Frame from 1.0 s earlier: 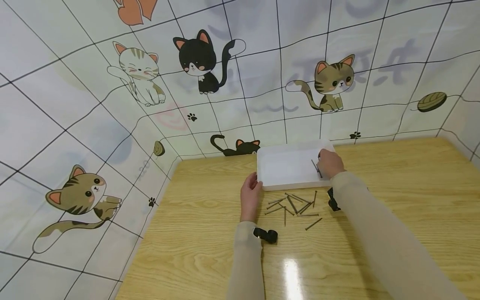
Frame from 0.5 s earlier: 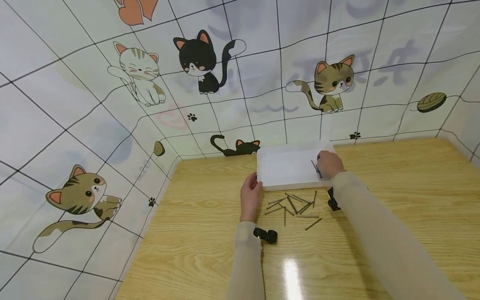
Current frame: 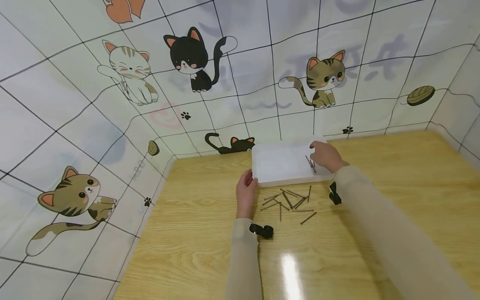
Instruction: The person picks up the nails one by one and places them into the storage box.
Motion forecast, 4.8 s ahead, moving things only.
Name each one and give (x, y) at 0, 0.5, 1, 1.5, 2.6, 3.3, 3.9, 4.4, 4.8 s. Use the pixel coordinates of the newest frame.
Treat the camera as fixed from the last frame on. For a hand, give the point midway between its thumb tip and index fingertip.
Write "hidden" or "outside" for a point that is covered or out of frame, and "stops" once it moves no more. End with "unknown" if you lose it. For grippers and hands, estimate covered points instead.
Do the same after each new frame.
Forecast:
right hand: (315, 151) (321, 152) (324, 164) (320, 174) (312, 189) (310, 206) (313, 216) stops

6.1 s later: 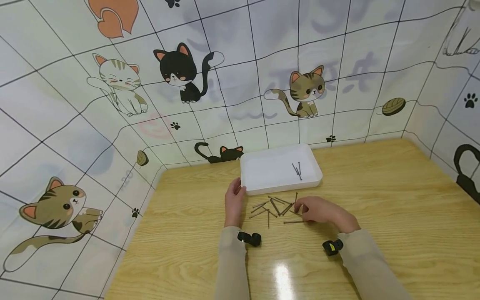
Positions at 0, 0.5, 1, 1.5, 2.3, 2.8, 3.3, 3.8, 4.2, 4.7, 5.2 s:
dark metal nail: (297, 213) (297, 213) (300, 206) (300, 206) (300, 202) (301, 200) (301, 189) (300, 176) (304, 166) (299, 164) (296, 166)
right hand: (302, 214) (303, 213) (303, 205) (303, 206) (302, 204) (303, 200) (303, 190) (300, 176) (306, 164) (300, 162) (298, 165)

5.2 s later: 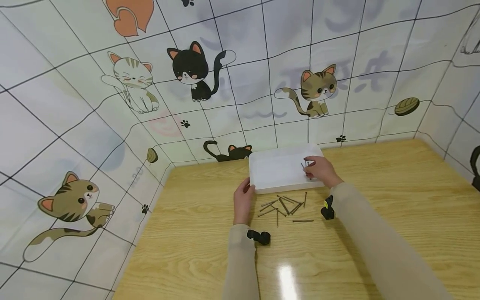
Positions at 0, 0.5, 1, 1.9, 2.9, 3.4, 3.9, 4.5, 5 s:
right hand: (307, 164) (306, 169) (308, 171) (308, 171) (301, 166) (303, 162) (311, 165) (315, 175) (317, 180)

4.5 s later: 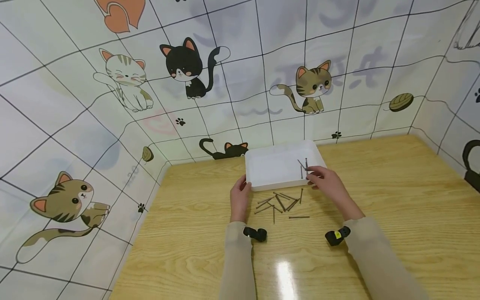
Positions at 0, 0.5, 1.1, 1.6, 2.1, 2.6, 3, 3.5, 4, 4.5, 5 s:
dark metal nail: (301, 196) (301, 196) (301, 196) (301, 196) (301, 197) (306, 199) (307, 200) (309, 200) (310, 199) stops
right hand: (310, 172) (313, 177) (312, 181) (306, 188) (304, 196) (310, 195) (309, 196) (312, 191) (314, 194) (316, 196) (317, 201)

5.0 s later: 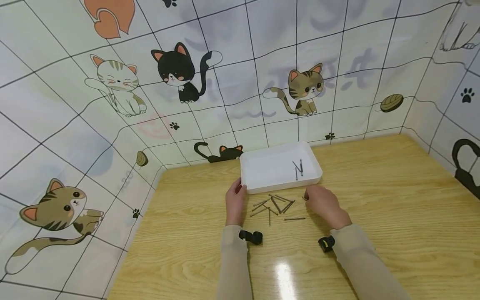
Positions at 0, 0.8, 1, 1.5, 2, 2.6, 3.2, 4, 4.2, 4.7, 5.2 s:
dark metal nail: (306, 197) (305, 197) (306, 197) (305, 197) (304, 196) (304, 193) (297, 171) (291, 160) (292, 161) (291, 163) (291, 167)
right hand: (311, 202) (309, 198) (309, 197) (309, 198) (306, 194) (306, 192) (298, 173) (293, 159) stops

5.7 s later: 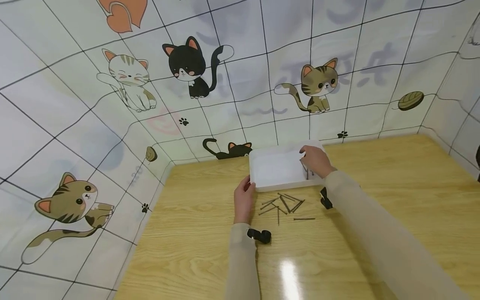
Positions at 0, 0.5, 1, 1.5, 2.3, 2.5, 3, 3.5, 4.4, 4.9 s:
right hand: (304, 156) (305, 155) (304, 168) (306, 178) (308, 182) (308, 185) (304, 198) (303, 210) (309, 219) (308, 214)

